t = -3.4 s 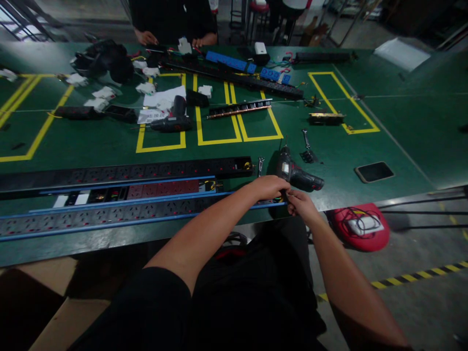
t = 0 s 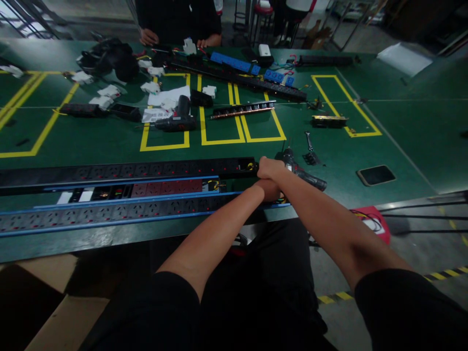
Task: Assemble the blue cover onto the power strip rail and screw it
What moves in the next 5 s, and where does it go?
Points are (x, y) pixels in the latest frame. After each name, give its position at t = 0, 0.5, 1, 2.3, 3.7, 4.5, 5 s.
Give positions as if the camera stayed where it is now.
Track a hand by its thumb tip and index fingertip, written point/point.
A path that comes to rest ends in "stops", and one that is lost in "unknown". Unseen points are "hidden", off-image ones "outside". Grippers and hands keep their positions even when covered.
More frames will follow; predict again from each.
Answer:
silver ratchet wrench: hidden (260, 160) (258, 160) (271, 159) (289, 174) (309, 184) (312, 191)
right hand: (260, 175)/(263, 165) (262, 173)/(263, 161) (263, 165)/(262, 161) (267, 160)/(264, 161) (291, 167)/(287, 169) (318, 179)/(314, 183) (322, 186)/(317, 191)

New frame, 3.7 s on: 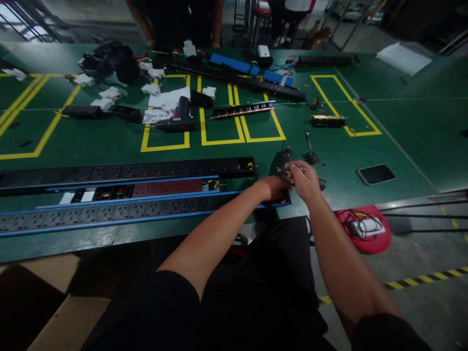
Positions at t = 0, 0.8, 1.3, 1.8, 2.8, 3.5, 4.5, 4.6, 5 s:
silver ratchet wrench: (288, 174) (308, 183) (311, 190) (305, 197) (300, 209) (298, 208) (297, 209) (297, 209) (300, 205)
right hand: (291, 166)/(286, 169) (317, 178)/(313, 182) (321, 185)/(317, 190) (310, 194)/(306, 196) (300, 215)/(296, 209) (298, 215)/(293, 210) (298, 217)/(292, 212) (298, 215)/(292, 211) (300, 204)/(293, 205)

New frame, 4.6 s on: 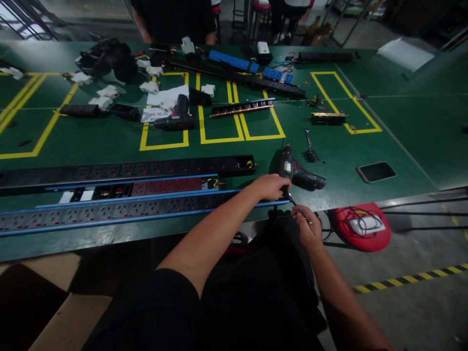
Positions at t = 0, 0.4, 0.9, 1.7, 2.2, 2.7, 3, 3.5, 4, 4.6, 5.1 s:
silver ratchet wrench: (297, 207) (299, 203) (303, 201) (298, 205) (298, 197) (299, 206) (296, 209) (300, 201) (298, 195) (296, 208) (300, 202)
right hand: (298, 213)/(291, 209) (299, 202)/(293, 203) (306, 200)/(299, 203) (299, 207)/(293, 207) (299, 196)/(293, 200) (301, 210)/(295, 209) (296, 214)/(290, 211) (300, 200)/(293, 201) (299, 193)/(295, 197) (297, 216)/(290, 212) (299, 204)/(294, 203)

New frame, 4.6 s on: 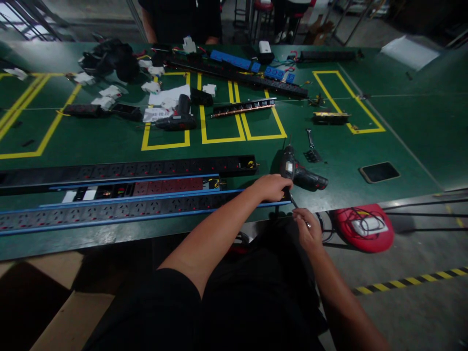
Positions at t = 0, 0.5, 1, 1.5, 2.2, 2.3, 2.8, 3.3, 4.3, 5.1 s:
silver ratchet wrench: (298, 209) (302, 203) (299, 195) (303, 202) (301, 206) (300, 208) (300, 205) (300, 197) (298, 210) (301, 196)
right hand: (298, 216)/(292, 213) (301, 204)/(296, 204) (300, 192)/(297, 196) (304, 202)/(299, 204) (305, 209)/(299, 210) (303, 212)/(297, 211) (301, 208)/(295, 208) (301, 194)/(297, 198) (299, 215)/(292, 213) (303, 194)/(298, 198)

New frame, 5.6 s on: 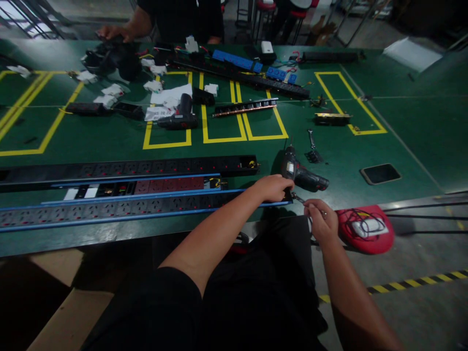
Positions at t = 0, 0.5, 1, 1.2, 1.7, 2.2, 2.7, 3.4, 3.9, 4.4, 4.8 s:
silver ratchet wrench: (306, 204) (299, 210) (300, 207) (301, 206) (302, 206) (305, 204) (299, 210) (301, 193) (306, 204) (298, 209) (300, 205)
right hand: (309, 204)/(303, 206) (301, 218)/(295, 215) (300, 212)/(295, 211) (302, 210)/(296, 210) (303, 210)/(297, 210) (309, 209)/(304, 210) (299, 216)/(293, 213) (304, 190)/(300, 193) (307, 207)/(302, 208) (298, 215)/(292, 214) (302, 210)/(296, 210)

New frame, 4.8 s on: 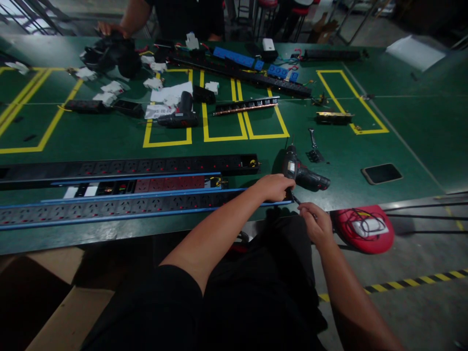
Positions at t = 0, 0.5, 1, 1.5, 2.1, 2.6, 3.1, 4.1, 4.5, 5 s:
silver ratchet wrench: (301, 205) (305, 205) (308, 198) (308, 193) (304, 186) (299, 181) (293, 173) (301, 167) (309, 168) (313, 167)
right hand: (303, 209)/(297, 210) (308, 209)/(301, 211) (310, 204)/(303, 203) (311, 199)/(305, 197) (302, 190)/(298, 184) (296, 184)/(294, 178) (293, 177)/(288, 173) (299, 168)/(293, 164) (308, 167)/(303, 165) (311, 167)/(306, 164)

